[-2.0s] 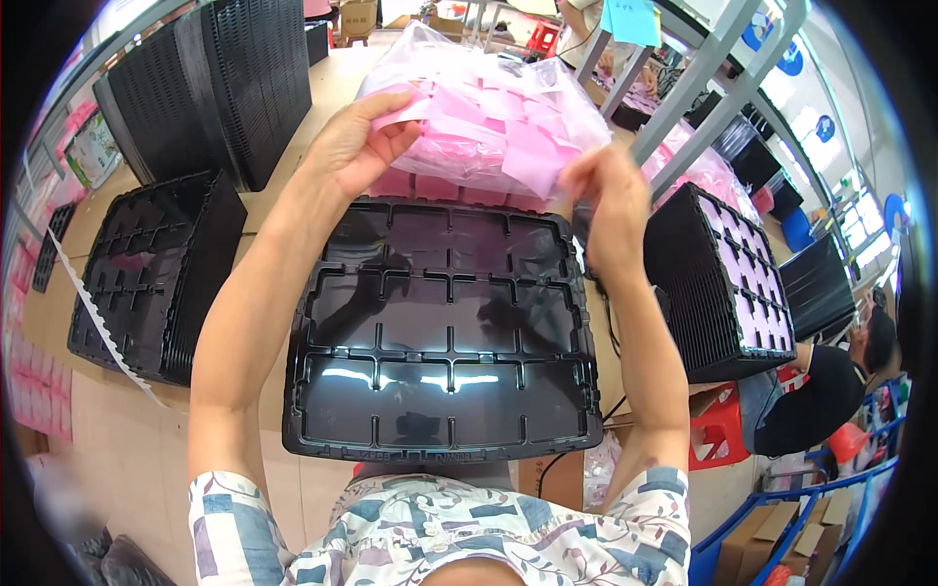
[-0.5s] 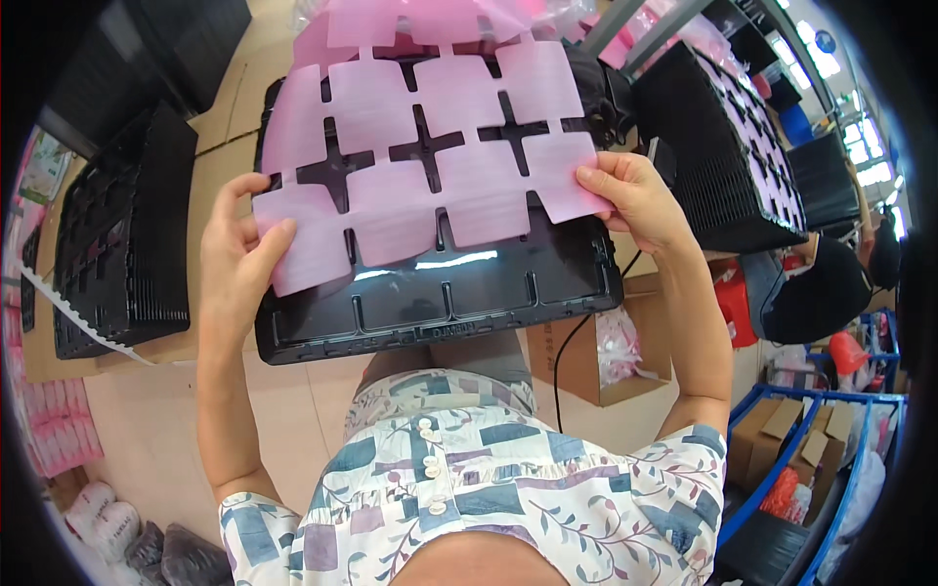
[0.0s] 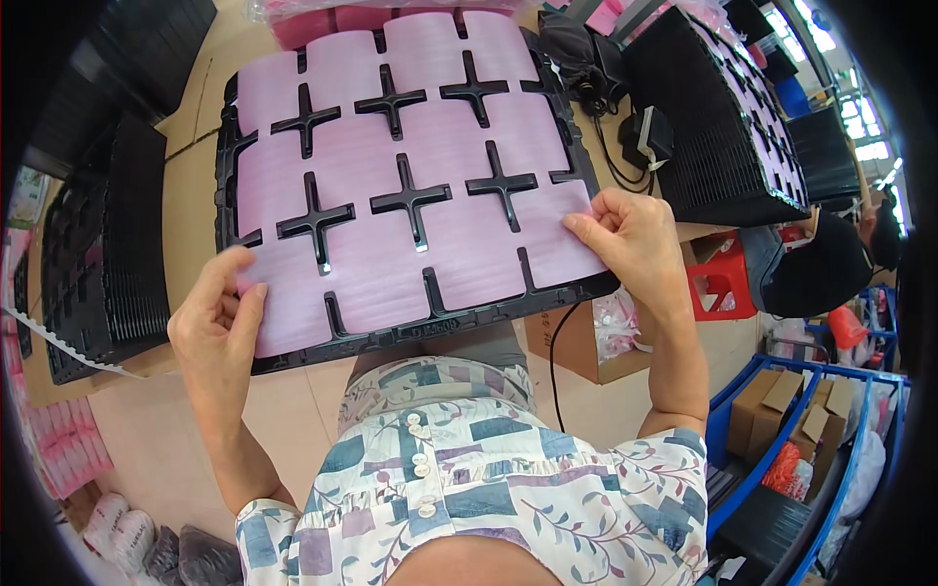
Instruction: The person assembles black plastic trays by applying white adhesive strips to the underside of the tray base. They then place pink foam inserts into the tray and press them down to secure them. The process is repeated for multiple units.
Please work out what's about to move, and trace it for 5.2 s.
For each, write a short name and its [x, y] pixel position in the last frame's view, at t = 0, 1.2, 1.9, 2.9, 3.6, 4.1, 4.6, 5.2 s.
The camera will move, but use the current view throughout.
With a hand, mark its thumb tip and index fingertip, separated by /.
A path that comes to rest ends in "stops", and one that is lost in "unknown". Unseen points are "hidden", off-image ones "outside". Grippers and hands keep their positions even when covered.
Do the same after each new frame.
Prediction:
pink foam insert sheet: [403, 168] [401, 174] [398, 176] [396, 163] [407, 174] [402, 158] [402, 158] [382, 123]
black plastic tray: [409, 190] [409, 190] [409, 190] [409, 190] [409, 190] [409, 190] [409, 190] [402, 151]
left hand: [252, 291]/[243, 258] [262, 281]/[259, 264] [246, 290]/[242, 266] [296, 173]/[273, 120] [272, 115]/[265, 103] [252, 272]/[249, 236] [225, 318]/[207, 269] [201, 385]/[116, 270]
right hand: [574, 215]/[593, 226] [582, 214]/[602, 229] [582, 221]/[598, 218] [530, 111]/[527, 70] [512, 83]/[510, 58] [581, 228]/[569, 175] [620, 258]/[620, 200] [603, 280]/[612, 206]

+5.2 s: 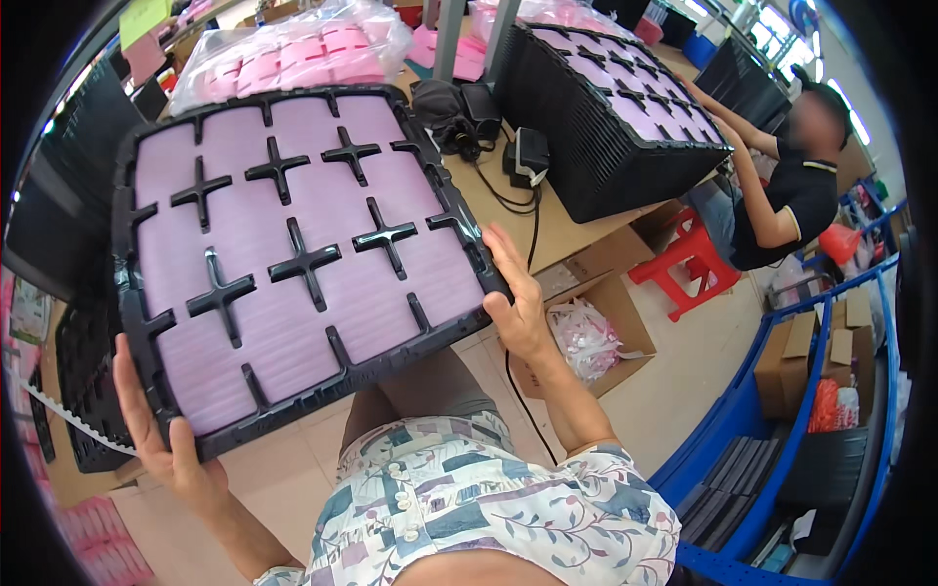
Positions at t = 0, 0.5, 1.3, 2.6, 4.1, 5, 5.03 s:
pink foam insert sheet: [290, 227] [585, 80] [608, 67] stops
black plastic tray: [296, 246] [586, 90] [622, 87] [602, 71] stops
long white notched adhesive strip: [76, 422] [76, 422] [76, 422] [76, 422] [127, 392] [141, 420] [140, 424]
left hand: [170, 417]/[117, 350] [487, 86]/[448, 50] [389, 212]/[398, 179] [196, 401]/[186, 380] [163, 410]/[156, 392] [201, 401]/[205, 400] [201, 405]/[207, 406]
right hand: [489, 298]/[494, 232] [709, 168]/[704, 147] [548, 149]/[570, 113] [616, 119]/[620, 100] [230, 432]/[222, 411] [236, 396]/[237, 394] [237, 391]/[241, 386]

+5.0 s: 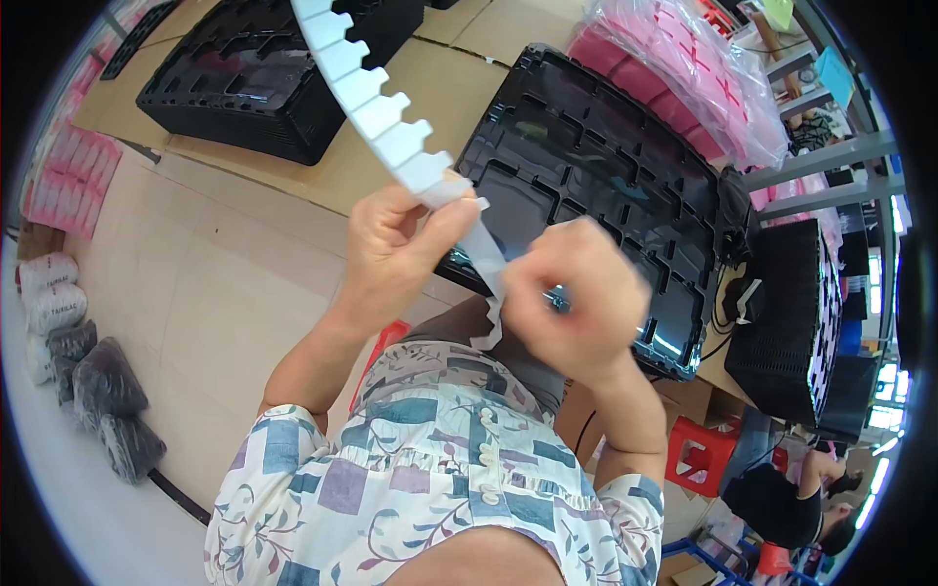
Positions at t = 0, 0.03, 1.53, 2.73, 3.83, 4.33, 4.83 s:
long white notched adhesive strip: [388, 139] [384, 141] [428, 153] [468, 193] [400, 132] [370, 148] [372, 132]
left hand: [469, 204]/[469, 208] [464, 208]/[464, 214] [461, 258]/[462, 240] [474, 257]/[481, 245] [411, 143]/[434, 147] [421, 187]/[430, 175] [459, 243]/[455, 235]
right hand: [529, 252]/[534, 252] [545, 253]/[548, 252] [516, 244]/[507, 269] [504, 216]/[527, 202] [553, 183]/[548, 201] [526, 195]/[533, 199] [516, 186]/[526, 176]

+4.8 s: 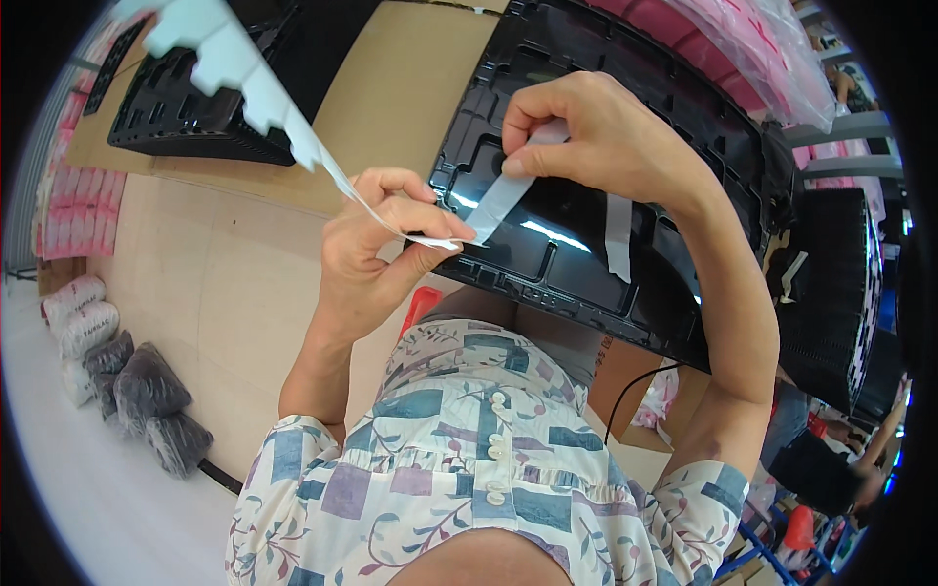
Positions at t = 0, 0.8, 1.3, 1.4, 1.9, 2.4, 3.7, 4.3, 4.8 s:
long white notched adhesive strip: [308, 146] [341, 143] [340, 144] [372, 133] [317, 135] [376, 165] [443, 79] [413, 106] [428, 91]
left hand: [454, 240]/[445, 235] [456, 259]/[449, 247] [439, 239]/[435, 235] [436, 204]/[436, 197] [375, 168]/[371, 159] [473, 233]/[473, 234] [479, 226]/[483, 212] [466, 227]/[472, 201] [472, 234]/[478, 204]
right hand: [516, 166]/[529, 149] [496, 220]/[491, 193] [535, 240]/[484, 218] [539, 230]/[479, 213] [588, 167]/[560, 128] [525, 263]/[537, 253] [550, 19]/[562, 19] stops

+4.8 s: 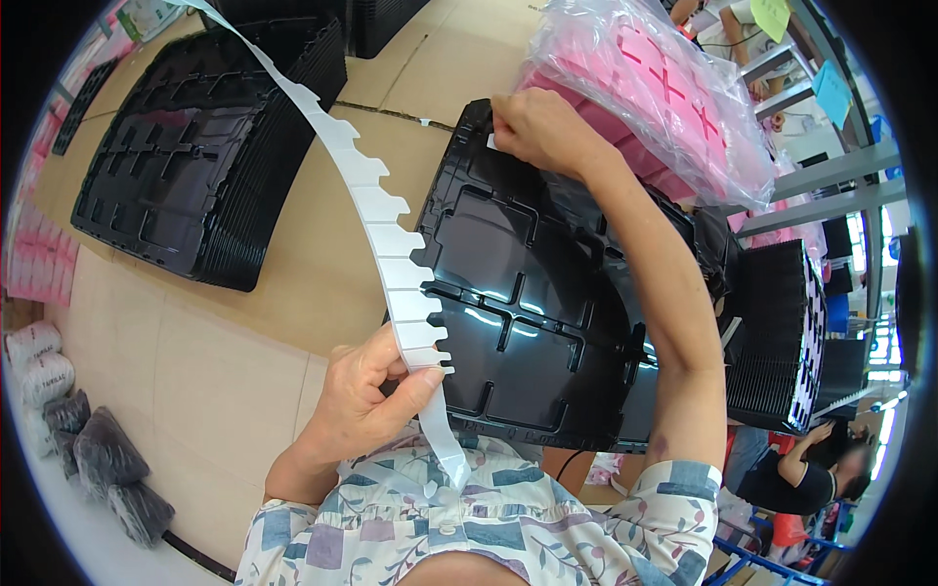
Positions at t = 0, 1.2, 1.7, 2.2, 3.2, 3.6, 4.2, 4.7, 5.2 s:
long white notched adhesive strip: [388, 234] [432, 177] [370, 211] [396, 220] [438, 292] [417, 314] [412, 315] [418, 321] [428, 257]
small white adhesive tab: hidden hidden hidden [518, 287] [668, 234] [664, 232] [662, 233] [673, 219] hidden
left hand: [432, 371]/[436, 343] [466, 250]/[466, 229] [478, 255]/[482, 275] [539, 335]/[509, 273] [527, 427]/[525, 365] [531, 426]/[525, 368] [531, 428]/[524, 375] [535, 422]/[522, 377] [573, 387]/[568, 359]
right hand: [505, 128]/[510, 124] [509, 260]/[499, 243] [506, 280]/[513, 277] [536, 287]/[545, 289] [676, 227]/[682, 223] [671, 226]/[676, 223] [670, 229]/[677, 226] [690, 218]/[685, 220] [688, 294]/[677, 296]

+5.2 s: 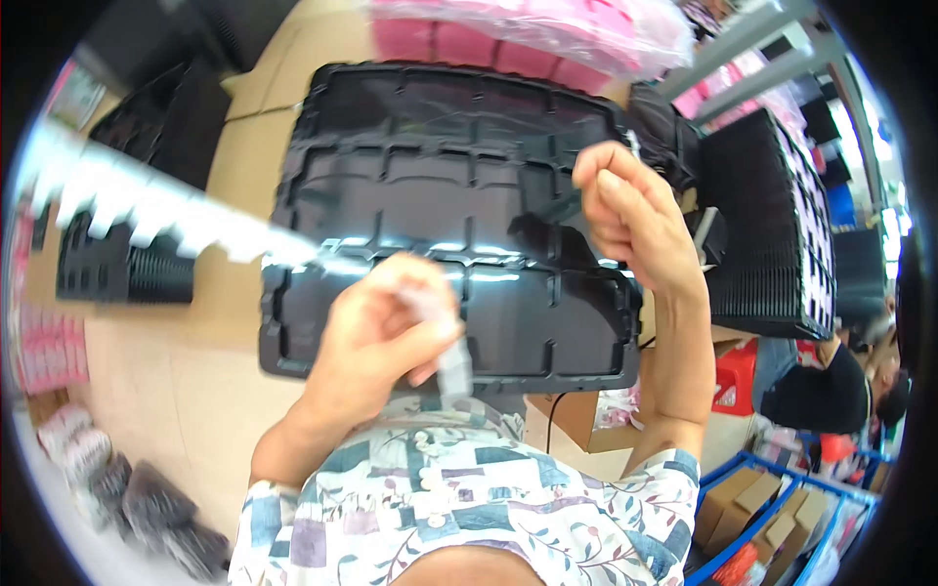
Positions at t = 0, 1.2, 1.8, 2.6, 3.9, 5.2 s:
long white notched adhesive strip: [242, 234] [297, 231] [277, 457] [321, 341] [342, 353] [41, 314]
small white adhesive tab: hidden [432, 308] [618, 325] [595, 323] hidden hidden
left hand: [453, 329]/[438, 297] [407, 281]/[421, 267] [406, 432]/[399, 436] [422, 363]/[421, 374] [415, 367]/[412, 374] [455, 22]/outside
right hand: [598, 186]/[587, 192] [448, 306]/[467, 292] [622, 323]/[634, 314] [612, 311]/[613, 304] [599, 338]/[608, 336] [591, 13]/[591, 7]

